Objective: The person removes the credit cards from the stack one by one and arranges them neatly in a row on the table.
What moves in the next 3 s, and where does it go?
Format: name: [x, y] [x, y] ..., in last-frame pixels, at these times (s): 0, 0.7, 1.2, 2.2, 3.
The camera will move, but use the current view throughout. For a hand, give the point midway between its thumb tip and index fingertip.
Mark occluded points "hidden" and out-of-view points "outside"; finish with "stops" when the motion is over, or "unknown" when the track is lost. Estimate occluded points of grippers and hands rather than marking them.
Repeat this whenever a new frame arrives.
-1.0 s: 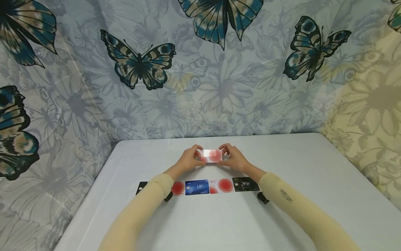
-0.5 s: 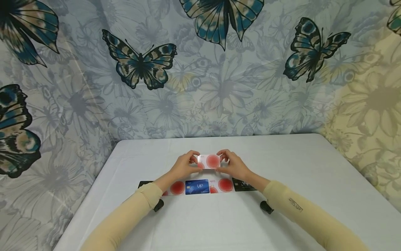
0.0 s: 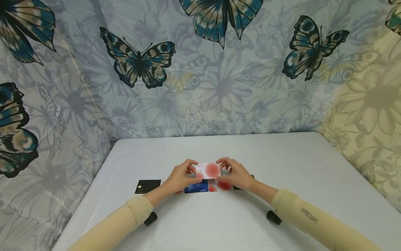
pink and white card with red circles: [208, 171] [212, 186] [216, 192] [251, 184] [269, 180]
left hand: [205, 172] [208, 190] [212, 195] [248, 187] [267, 182]
right hand: [222, 171] [226, 188] [230, 193] [266, 186] [284, 181]

